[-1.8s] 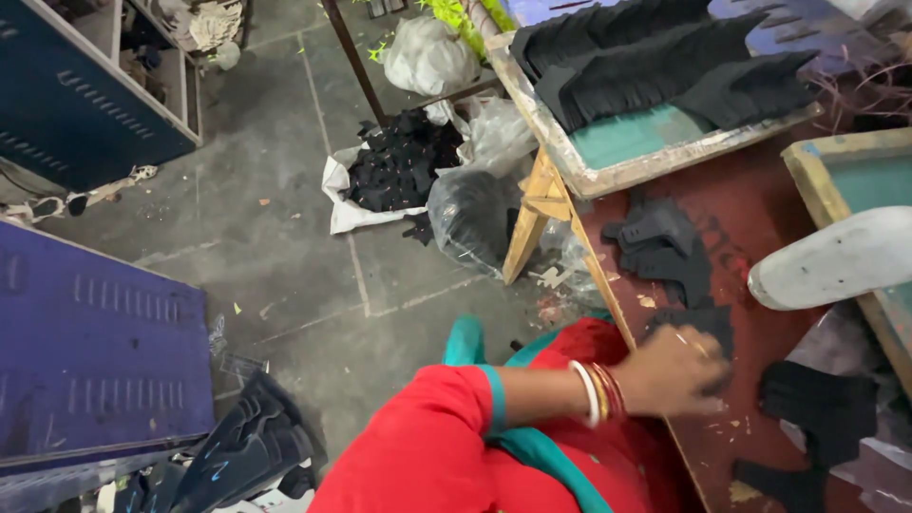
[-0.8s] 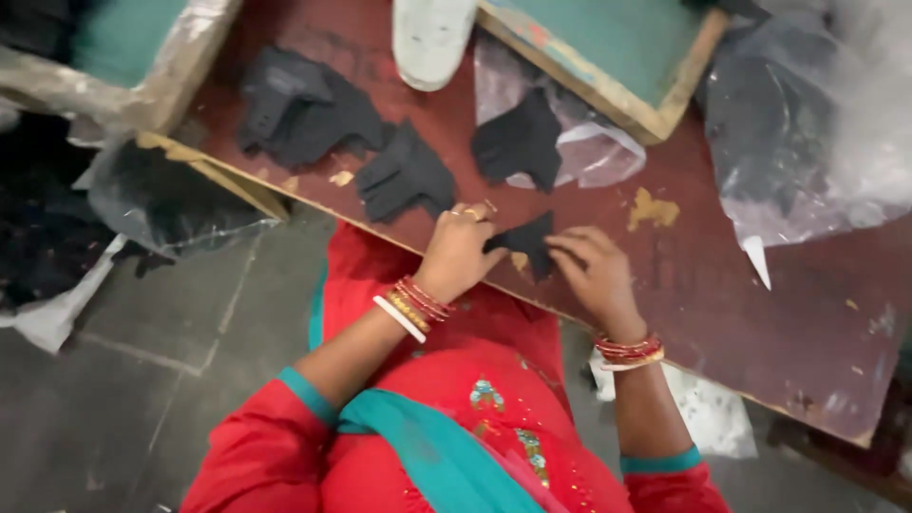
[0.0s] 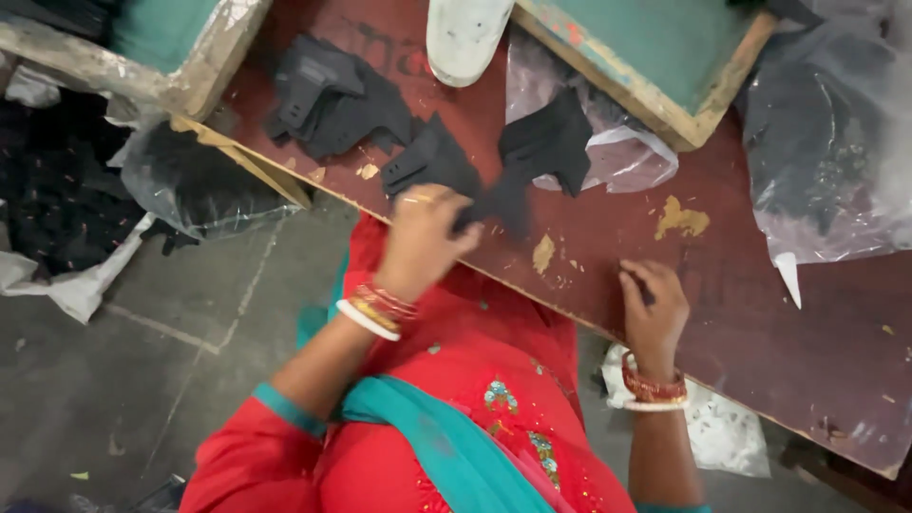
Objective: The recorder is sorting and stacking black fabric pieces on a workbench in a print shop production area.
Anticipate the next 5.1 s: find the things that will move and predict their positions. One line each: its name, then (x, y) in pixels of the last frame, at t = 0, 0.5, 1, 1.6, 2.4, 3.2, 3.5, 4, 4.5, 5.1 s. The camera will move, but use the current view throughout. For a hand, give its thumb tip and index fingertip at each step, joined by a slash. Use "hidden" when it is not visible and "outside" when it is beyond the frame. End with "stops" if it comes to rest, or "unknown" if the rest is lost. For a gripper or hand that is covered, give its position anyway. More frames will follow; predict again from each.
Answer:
small pile of black fabric pieces: (430, 161) (430, 161) (430, 161) (430, 161) (430, 161) (481, 183) (485, 186) (359, 102) (345, 96) hidden
black fabric cutout: hidden (560, 171) (556, 246) (564, 252) (518, 201) hidden hidden hidden hidden hidden
black fabric cutout: hidden hidden hidden hidden hidden hidden hidden (446, 204) (446, 204) (416, 160)
left hand: (475, 228)/(464, 205) (538, 198)/(534, 175) (538, 263)/(538, 242) (471, 222)/(462, 175) (492, 228)/(483, 201) (439, 198)/(429, 165) (449, 205)/(449, 168) (371, 156)/(340, 105) (410, 187)/(390, 163) (411, 184)/(411, 120)
right hand: (625, 274)/(631, 263) (628, 286)/(632, 275) (567, 246)/(562, 232) (604, 282)/(604, 269) (610, 286)/(608, 273) (641, 282)/(644, 278) (632, 285)/(630, 275) (635, 293)/(636, 287) (633, 290)/(635, 281) (630, 289)/(633, 278)

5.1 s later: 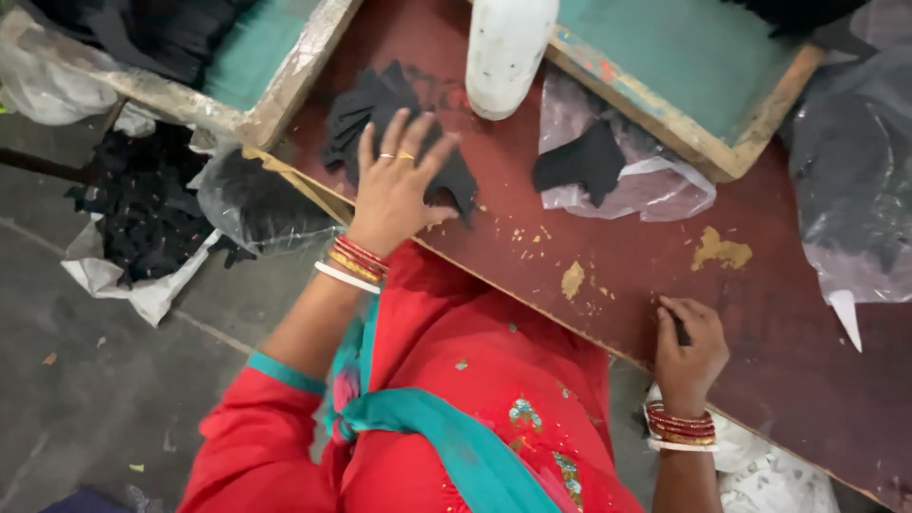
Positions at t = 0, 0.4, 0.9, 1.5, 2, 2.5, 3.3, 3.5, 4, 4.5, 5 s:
stack of black fabric pieces: (581, 161) (581, 161) (597, 209) (584, 228) (584, 234) (585, 220) (584, 217) (588, 216) (590, 221) (590, 220) (594, 210)
loose pile of black fabric pieces: (385, 128) (367, 103) stops
black fabric cutout: (453, 182) (420, 120) (452, 128) stops
left hand: (448, 205)/(449, 146) (427, 133)/(422, 101) (567, 219)/(567, 188) (552, 267)/(556, 241) (507, 233)/(496, 198) (557, 260)/(561, 236) (563, 261)/(561, 242) (557, 260)/(561, 238) (567, 260)/(561, 226) (561, 255)/(557, 239) (574, 253)/(569, 222)
right hand: (665, 308)/(668, 297) (661, 308)/(667, 296) (649, 314)/(653, 301) (584, 254)/(578, 238) (627, 281)/(626, 264) (587, 254)/(583, 239) (584, 229)/(582, 217) (589, 258)/(585, 245) (612, 254)/(610, 239) (592, 265)/(590, 250) (609, 239)/(606, 224)

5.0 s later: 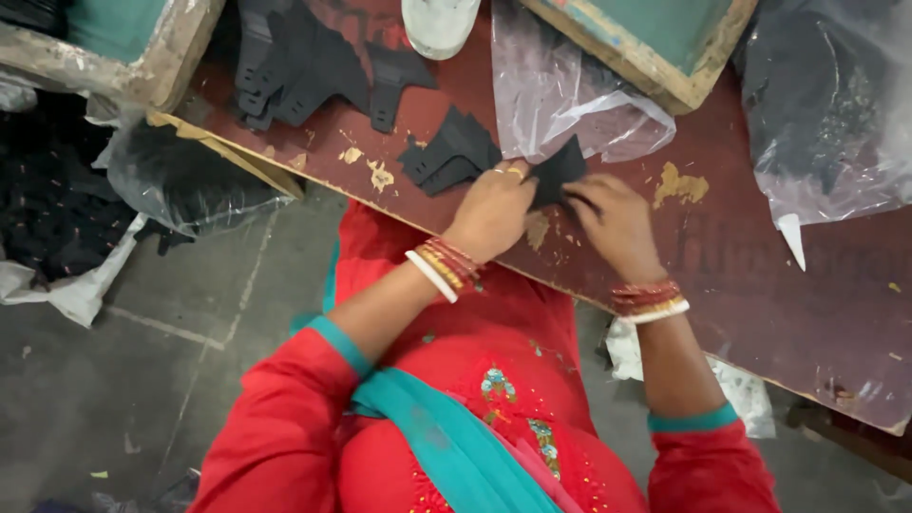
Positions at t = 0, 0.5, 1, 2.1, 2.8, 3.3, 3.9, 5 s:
stack of black fabric pieces: (556, 171) (557, 181) (558, 204) (489, 161) (460, 197) (469, 175) (449, 159) (372, 101)
left hand: (538, 217)/(531, 185) (542, 221)/(531, 208) (543, 229)/(536, 188) (486, 208)/(442, 122) (439, 229)/(429, 201) (437, 199)/(425, 163) (425, 192)/(414, 128) (369, 157)/(321, 79)
right hand: (572, 200)/(569, 185) (583, 222)/(576, 207) (562, 164)/(553, 150) (510, 188)/(512, 144) (425, 85)/(422, 45) (485, 162)/(488, 151) (446, 181)/(450, 132) (384, 156)/(394, 23)

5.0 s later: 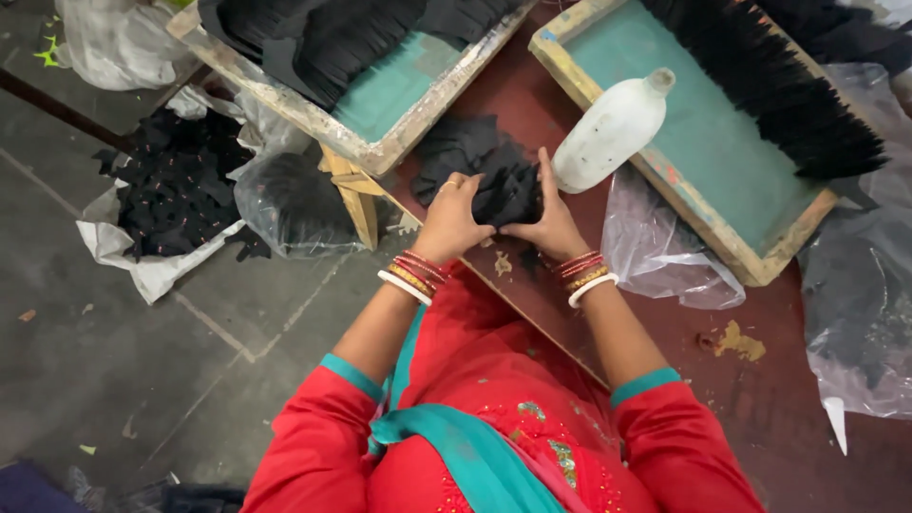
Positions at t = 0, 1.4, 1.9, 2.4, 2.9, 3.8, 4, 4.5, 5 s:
stack of black fabric pieces: (509, 192) (538, 240) (533, 255) (541, 253) (539, 228) (537, 247) (541, 246) (444, 25) outside
left hand: (491, 230)/(478, 167) (528, 270)/(532, 197) (525, 292)/(522, 212) (530, 283)/(530, 224) (532, 266)/(521, 221) (541, 277)/(523, 223) (539, 274)/(522, 220) (474, 208)/(463, 208) (473, 216)/(464, 215)
right hand: (502, 233)/(544, 146) (517, 272)/(554, 192) (531, 296)/(564, 214) (527, 281)/(552, 216) (544, 265)/(567, 213) (530, 276)/(545, 226) (541, 276)/(549, 237) (446, 55)/(470, 3) (442, 36)/outside

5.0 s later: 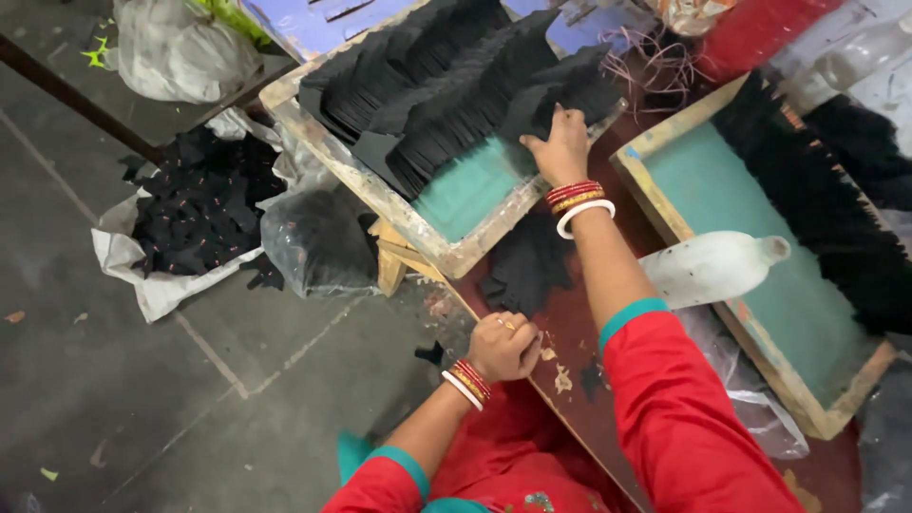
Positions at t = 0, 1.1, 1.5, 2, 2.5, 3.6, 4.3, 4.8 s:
stack of black fabric pieces: (542, 111) (532, 134) stops
loose pile of black fabric pieces: (530, 266) (530, 266) (522, 270) (559, 330) (558, 331) (580, 342) (601, 340) (607, 336)
left hand: (537, 337)/(530, 335) (537, 339)/(531, 335) (535, 311)/(492, 258) (524, 348)/(517, 283) (531, 294)/(533, 270) (582, 347)/(536, 312) (581, 368)/(570, 315) (588, 354)/(581, 305)
right hand: (520, 140)/(557, 102) (584, 173)/(581, 181) (528, 267)/(534, 221) (578, 348)/(578, 300) (583, 367)/(578, 336) (582, 377)/(607, 344) (606, 382)/(609, 342) (609, 362)/(613, 339)

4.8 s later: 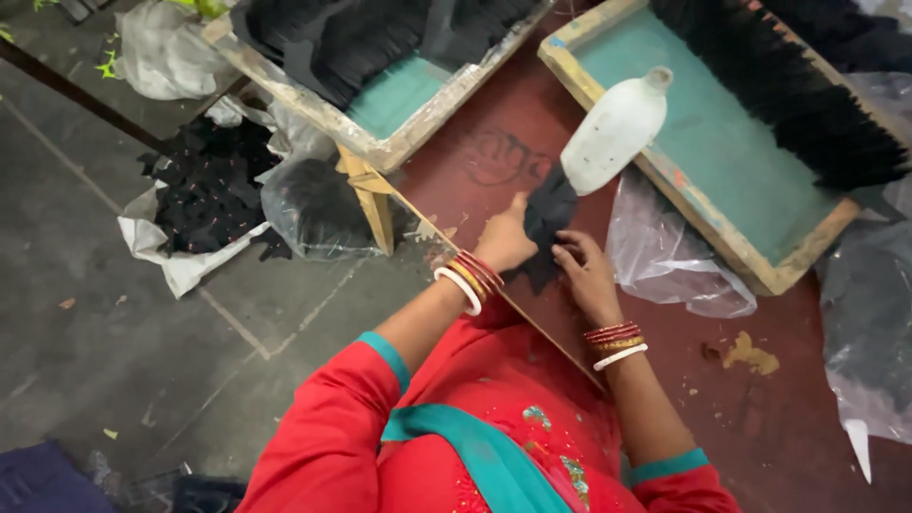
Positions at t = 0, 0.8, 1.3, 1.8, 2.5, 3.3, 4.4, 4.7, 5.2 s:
loose pile of black fabric pieces: (549, 221) (570, 248) (542, 250) (537, 246) (537, 254) (540, 246) (509, 230) (539, 269) (523, 237)
black fabric cutout: hidden hidden hidden hidden hidden hidden (567, 278) (577, 283) (586, 275)
left hand: (534, 244)/(524, 199) (530, 253)/(561, 207) (521, 264)/(532, 219) (522, 267)/(531, 224) (522, 264)/(524, 225) (527, 263)/(527, 225) (504, 239)/(503, 219) (538, 258)/(543, 250) (525, 252)/(530, 245)
right hand: (557, 250)/(561, 230) (557, 258)/(573, 228) (545, 264)/(561, 230) (533, 269)/(553, 224) (532, 265)/(565, 210) (534, 259)/(559, 215) (582, 286)/(595, 266) (569, 269)/(571, 256) (573, 269)/(588, 243)

